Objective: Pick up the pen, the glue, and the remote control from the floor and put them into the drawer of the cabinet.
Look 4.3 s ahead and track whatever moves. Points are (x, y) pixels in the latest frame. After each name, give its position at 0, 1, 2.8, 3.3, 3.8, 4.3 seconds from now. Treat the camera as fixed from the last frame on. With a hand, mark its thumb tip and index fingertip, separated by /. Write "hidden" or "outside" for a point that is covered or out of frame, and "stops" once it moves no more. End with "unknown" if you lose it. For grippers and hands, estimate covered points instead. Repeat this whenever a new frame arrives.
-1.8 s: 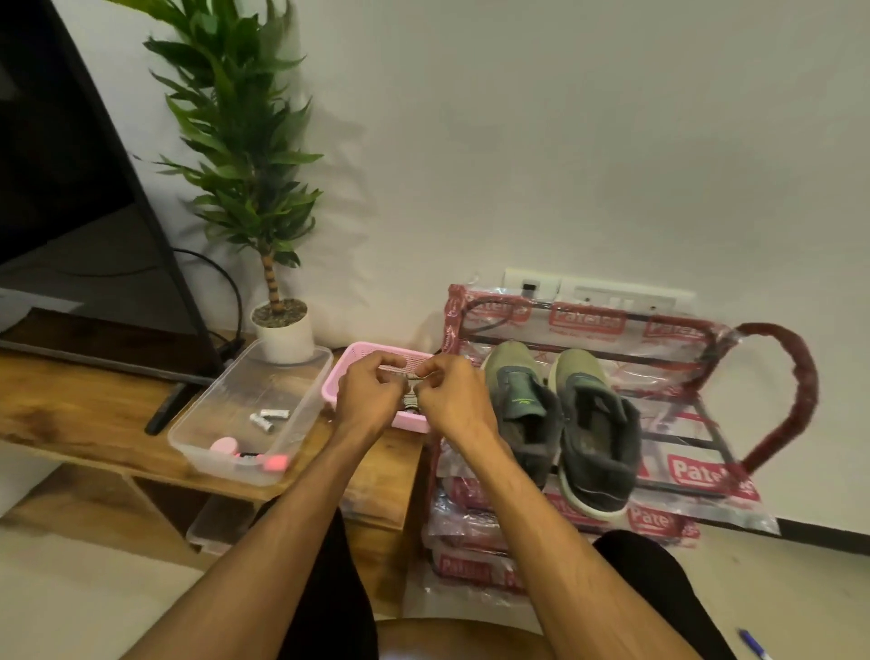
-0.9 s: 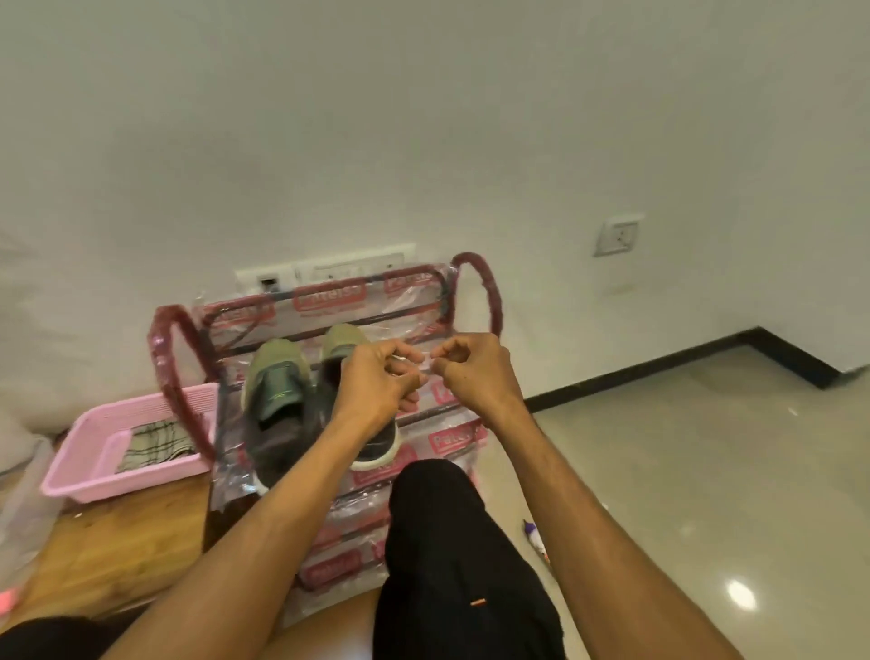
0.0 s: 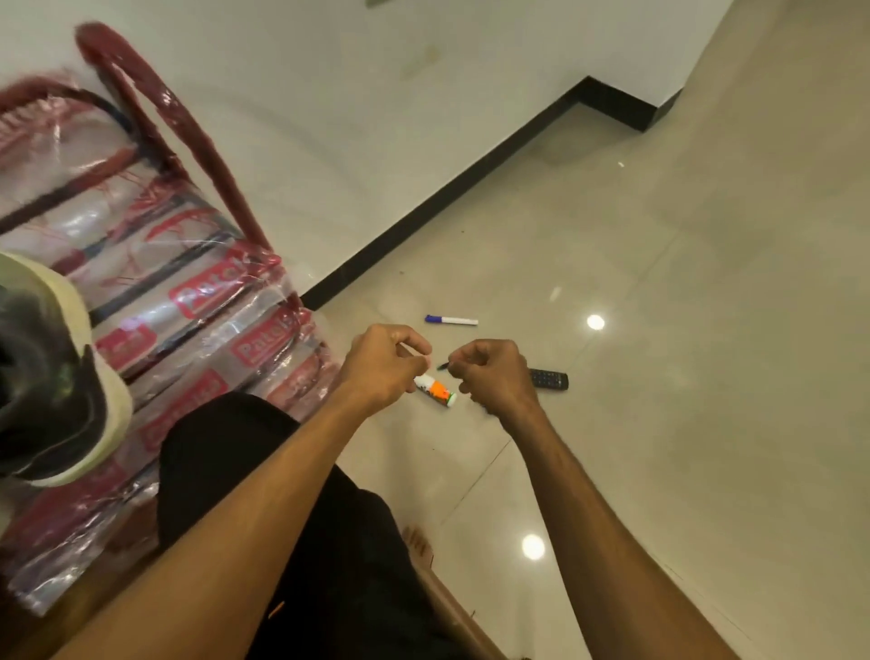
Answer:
black phone holder clamp: hidden (490, 384) (447, 361) (459, 364) (457, 361) (447, 359)
left hand: (422, 360)/(430, 352) (475, 371)/(478, 365) (459, 362)/(448, 343) (464, 365)/(458, 355) (462, 362)/(454, 353) (453, 358)/(445, 350)
right hand: (452, 363)/(449, 363) (499, 397)/(499, 388) (453, 347)/(450, 355) (500, 373)/(509, 387) unknown

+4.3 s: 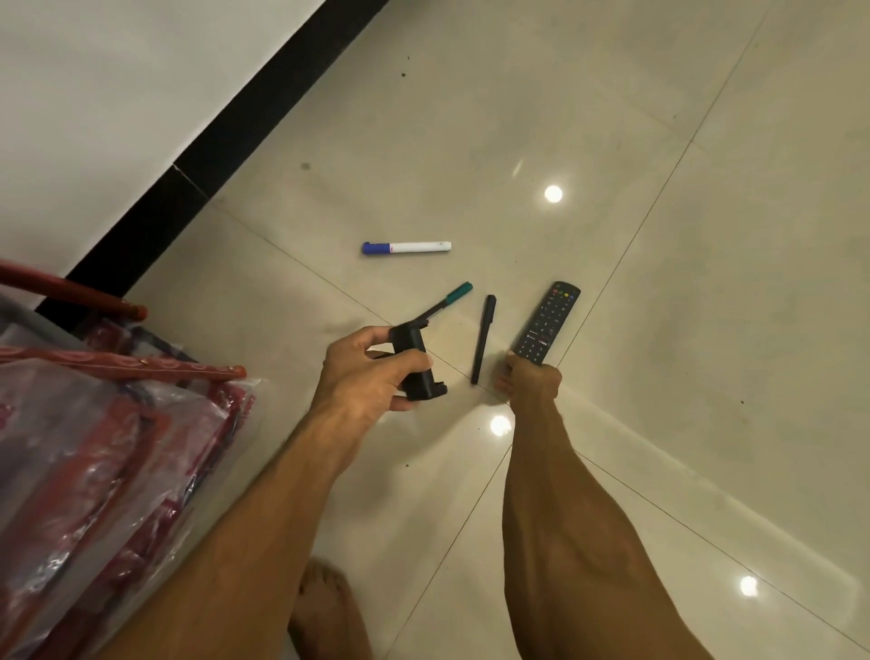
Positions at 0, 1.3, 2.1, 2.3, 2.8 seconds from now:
black phone holder clamp: (416, 361) (67, 566) hidden hidden hidden
black remote control: (544, 327) (350, 411) hidden hidden hidden
left hand: (428, 362)/(409, 338) (136, 584)/(90, 442) unknown
right hand: (502, 348)/(508, 359) (427, 265)/(397, 282) unknown

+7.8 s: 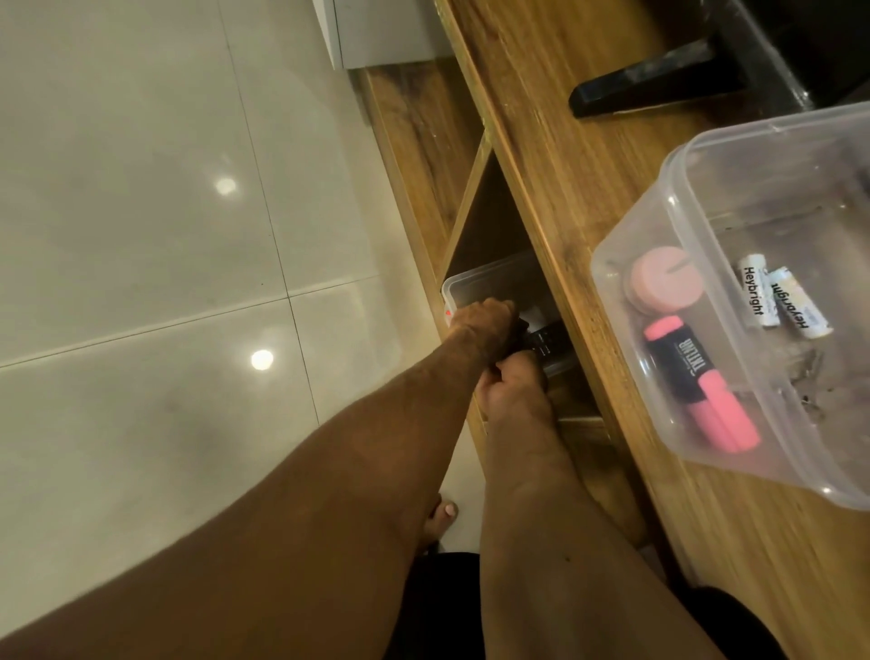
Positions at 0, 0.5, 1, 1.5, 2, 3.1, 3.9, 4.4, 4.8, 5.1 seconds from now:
left hand: (498, 327)/(497, 319) (465, 321)/(476, 305) (476, 344)/(482, 345) unknown

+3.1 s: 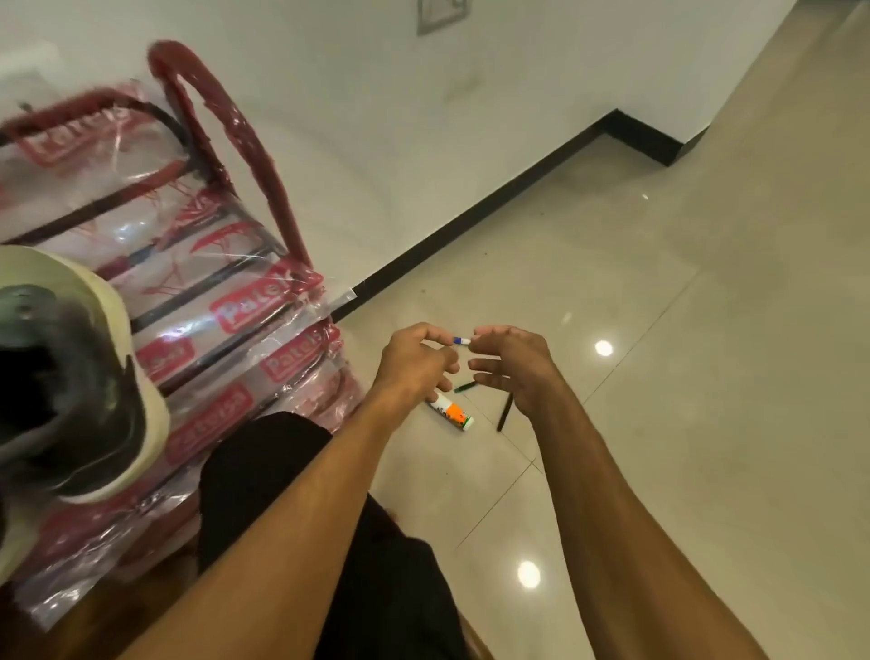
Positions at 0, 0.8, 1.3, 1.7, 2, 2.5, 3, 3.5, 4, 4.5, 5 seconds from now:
white and orange glue bottle: (450, 411) (450, 411) (450, 411) (439, 410) (440, 416) (428, 394) (424, 384) (431, 398) (428, 405) (421, 399) (406, 383)
black pen: (504, 412) (504, 412) (504, 412) (504, 412) (504, 412) (504, 412) (504, 412) (504, 412) (509, 398) (496, 386) (429, 361)
left hand: (449, 351)/(455, 339) (426, 385)/(422, 375) (435, 394)/(428, 383) (428, 393)/(420, 384) (423, 393)/(417, 386) (427, 372)/(413, 373) (432, 365)/(421, 368) (439, 379)/(431, 384) (433, 385)/(434, 386) (442, 386)/(434, 379) (426, 367)/(417, 360)
right hand: (476, 346)/(473, 337) (449, 407)/(452, 398) (447, 412)/(451, 398) (444, 419)/(450, 400) (446, 423)/(451, 410) (429, 395)/(423, 387) (433, 380)/(426, 373) (492, 411)/(497, 409) (503, 420)/(507, 418) (486, 402)/(489, 403) (437, 383)/(431, 376)

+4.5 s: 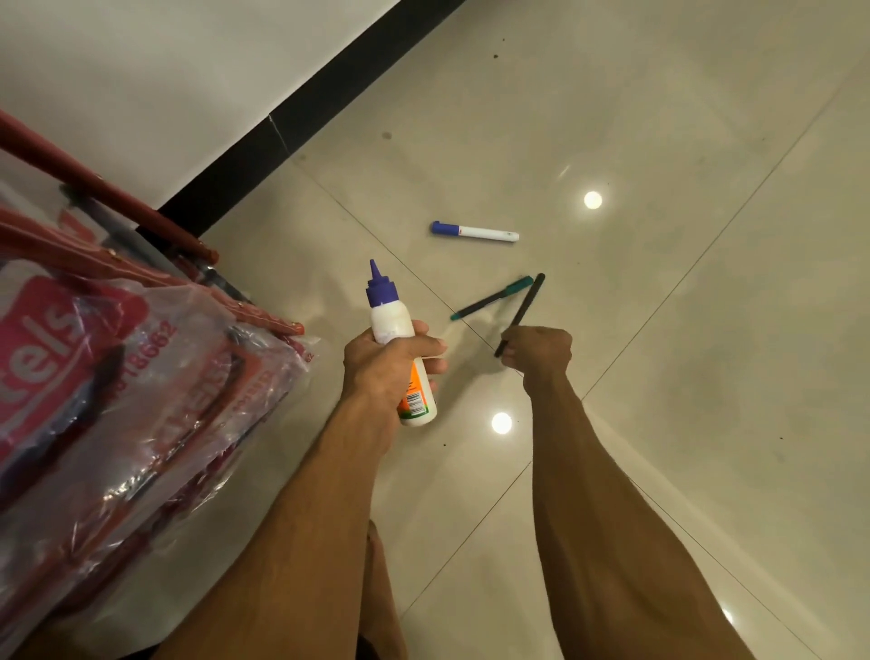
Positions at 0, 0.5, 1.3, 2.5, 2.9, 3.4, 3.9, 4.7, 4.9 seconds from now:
white and orange glue bottle: (400, 351) (357, 337) (357, 337) (354, 328) (337, 301) (341, 288) (357, 288) (360, 309) (361, 309)
black pen: (521, 314) (406, 310) (385, 318) (375, 316) (363, 305) (375, 308) (383, 293) (385, 311) (385, 311)
green-capped pen: (491, 298) (491, 298) (491, 298) (468, 287) (399, 252) (375, 270) (385, 277) (386, 297) (389, 298)
white marker with blue cap: (474, 233) (474, 233) (474, 233) (474, 233) (474, 233) (474, 233) (474, 233) (460, 255) (459, 272)
left hand: (442, 351)/(424, 335) (409, 321)/(389, 301) (425, 315)/(389, 312) (407, 329)/(397, 304) (389, 295)/(377, 280) (391, 283)/(367, 278) (412, 280)/(383, 279) (411, 303)/(387, 303) (413, 306)/(387, 304)
right hand: (505, 341)/(509, 342) (433, 350)/(419, 337) (437, 318)/(433, 314) (461, 299)/(468, 303) (417, 282)/(410, 280) (401, 302)/(394, 297) (452, 262)/(457, 262) (479, 268)/(477, 249) (472, 288)/(473, 275)

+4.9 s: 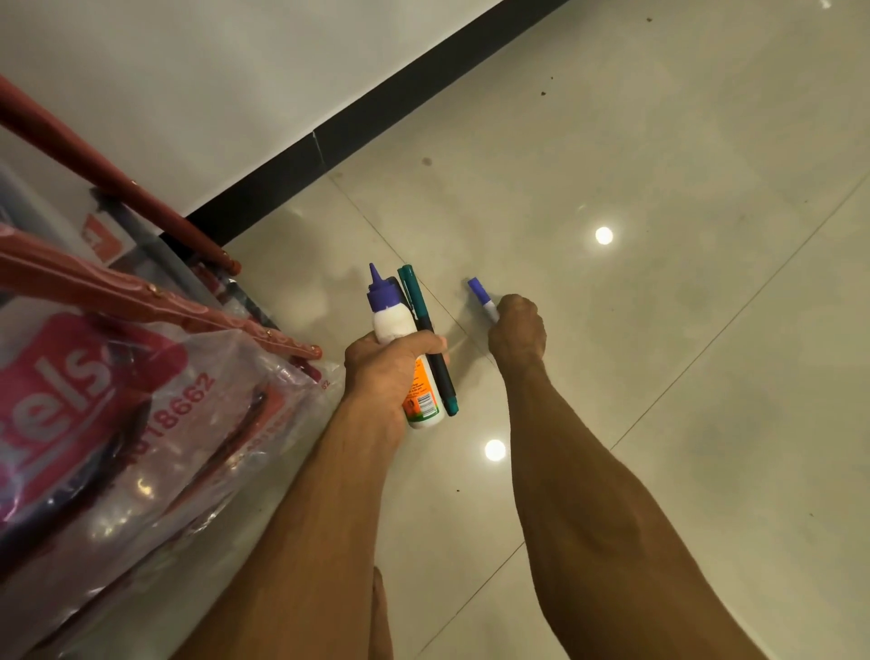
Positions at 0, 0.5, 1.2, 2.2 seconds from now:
white and orange glue bottle: (405, 354) (386, 344) hidden hidden
black pen: (430, 357) (420, 376) hidden hidden
white marker with blue cap: (489, 308) (459, 311) hidden hidden
left hand: (449, 347)/(418, 338) (439, 344)/(402, 328) unknown
right hand: (502, 326)/(504, 311) (451, 327)/(447, 311) unknown

